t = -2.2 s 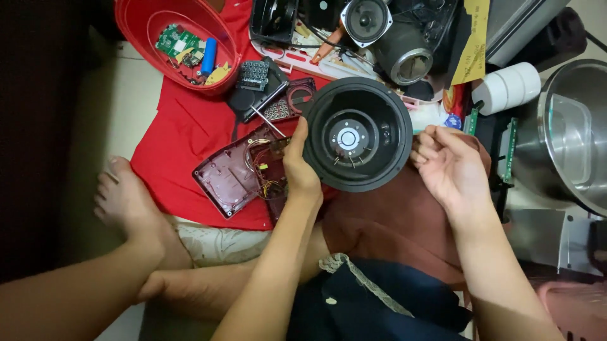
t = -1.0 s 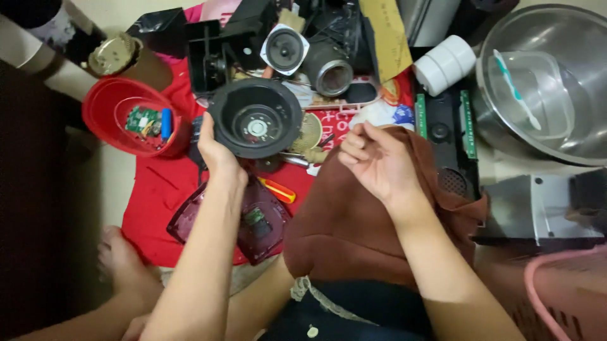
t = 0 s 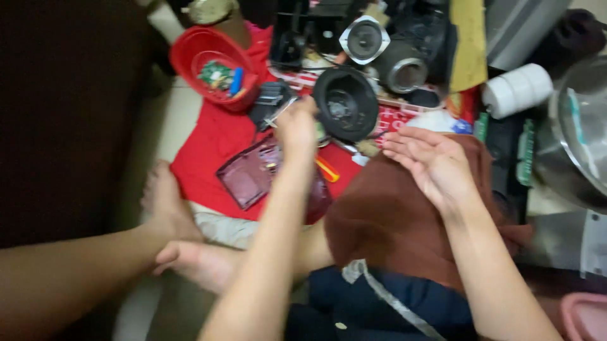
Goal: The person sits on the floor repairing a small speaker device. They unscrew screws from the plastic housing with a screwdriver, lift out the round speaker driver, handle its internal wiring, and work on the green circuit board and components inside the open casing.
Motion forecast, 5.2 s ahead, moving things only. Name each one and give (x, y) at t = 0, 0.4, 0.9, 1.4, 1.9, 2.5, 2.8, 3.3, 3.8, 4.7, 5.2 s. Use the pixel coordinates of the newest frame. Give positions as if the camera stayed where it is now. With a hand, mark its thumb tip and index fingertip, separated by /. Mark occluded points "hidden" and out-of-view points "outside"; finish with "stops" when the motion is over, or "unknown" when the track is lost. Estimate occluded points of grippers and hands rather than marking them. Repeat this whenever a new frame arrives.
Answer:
yellow and red screwdriver: (318, 160) (318, 160) (318, 160) (318, 160) (318, 160) (325, 166) (326, 170) (308, 147) (364, 168) (358, 157) (345, 160)
left hand: (308, 101)/(311, 108) (299, 120)/(346, 109) (324, 134)/(347, 136) (345, 150)/(356, 149) (280, 140)/(287, 137) (256, 143)/(258, 145) (255, 144)/(254, 143) (256, 136)/(256, 134) (260, 126)/(259, 126) (271, 163)/(276, 158) (281, 165)/(284, 160)
right hand: (410, 145)/(402, 130) (314, 156)/(289, 148) (333, 155)/(310, 139) (331, 151)/(316, 128) (344, 173)/(338, 154) (331, 180)/(331, 168) (334, 179)/(336, 173) (331, 168)/(340, 157) (438, 125)/(409, 125) (388, 147)/(414, 129) (380, 153)/(399, 143)

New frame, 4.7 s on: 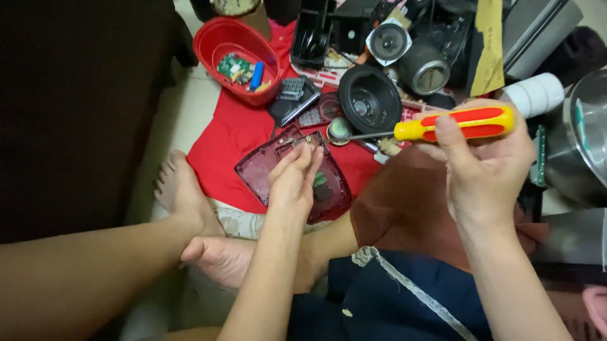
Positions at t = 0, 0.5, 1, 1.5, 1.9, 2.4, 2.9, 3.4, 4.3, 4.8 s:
yellow and red screwdriver: (417, 131) (393, 136) (391, 138) (393, 141) (394, 143) (397, 146) (394, 140) (355, 140) (340, 142) (337, 141)
left hand: (304, 150)/(306, 146) (311, 153)/(312, 149) (312, 154)/(313, 149) (315, 153)/(317, 153) (317, 156)/(316, 156) (309, 150)/(317, 155) (284, 148)/(292, 153) (304, 168)/(286, 146) (296, 168)/(287, 146) (296, 167)/(288, 145)
right hand: (447, 122)/(471, 104) (431, 131)/(451, 120) (431, 131)/(450, 118) (430, 135)/(449, 122) (429, 141)/(450, 125) (431, 144)/(453, 128) (430, 140)/(450, 126) (383, 138)/(402, 125) (366, 139)/(385, 127) (361, 138)/(381, 127)

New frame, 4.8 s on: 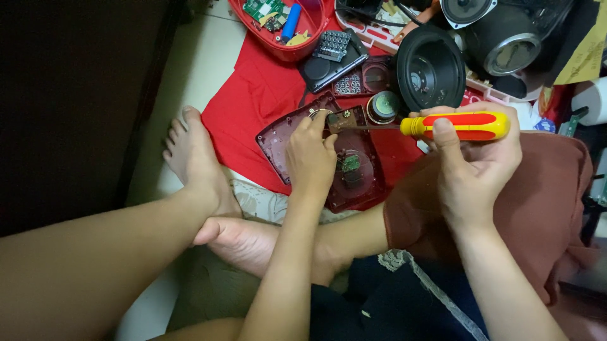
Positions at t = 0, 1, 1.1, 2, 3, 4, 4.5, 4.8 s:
yellow and red screwdriver: (416, 126) (379, 107) (378, 106) (379, 125) (372, 114) (370, 114) (366, 117) (371, 113)
right hand: (440, 122)/(471, 111) (379, 98)/(411, 80) (382, 98)/(415, 58) (401, 130)/(392, 114) (382, 117)/(404, 85) (379, 119)/(396, 93) (368, 128)/(380, 105) (365, 123)/(379, 107)

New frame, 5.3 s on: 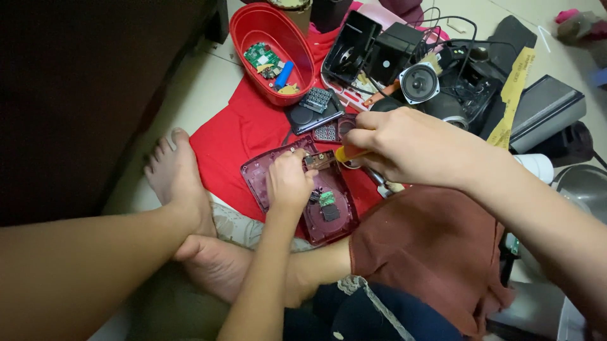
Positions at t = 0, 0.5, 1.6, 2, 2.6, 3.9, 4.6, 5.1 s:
yellow and red screwdriver: (342, 153) (341, 146) (346, 146) (346, 152) (345, 152) (352, 146) (358, 159) (349, 154)
right hand: (358, 162)/(363, 149) (341, 151)/(356, 138) (355, 153)/(369, 135) (370, 159)/(371, 143) (365, 154)/(367, 138) (352, 146)/(372, 135) (367, 173)/(370, 144) (350, 154)/(361, 148)

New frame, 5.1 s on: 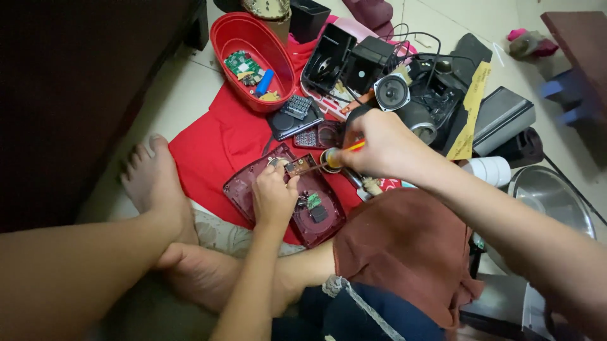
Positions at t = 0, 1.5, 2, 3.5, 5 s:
yellow and red screwdriver: (334, 160) (324, 169) (374, 166) (352, 199) (326, 163)
right hand: (335, 160)/(345, 154) (341, 180)/(345, 169) (383, 168)/(385, 165) (355, 210)/(361, 200) (324, 172)/(341, 160)

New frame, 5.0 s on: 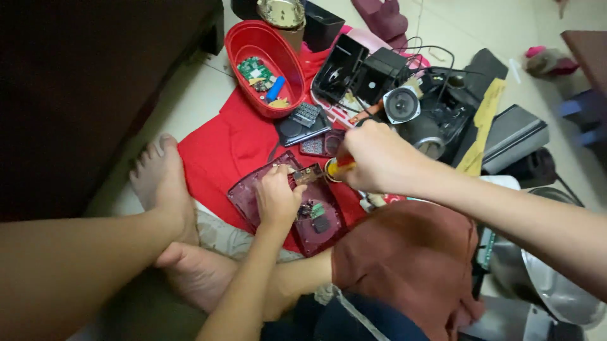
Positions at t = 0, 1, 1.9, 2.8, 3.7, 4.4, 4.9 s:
yellow and red screwdriver: (334, 169) (329, 168) (328, 165) (386, 190) (394, 200) (390, 201) (387, 201)
left hand: (303, 189)/(291, 175) (299, 189)/(287, 174) (300, 187)/(288, 174) (307, 179)/(290, 171) (284, 146)/(283, 132) (268, 146)/(271, 142) (272, 142)/(279, 141)
right hand: (332, 177)/(350, 166) (347, 178)/(331, 158) (348, 164)/(334, 159) (394, 192)/(394, 190) (404, 208)/(403, 198) (399, 208)/(399, 200) (395, 208)/(396, 199)

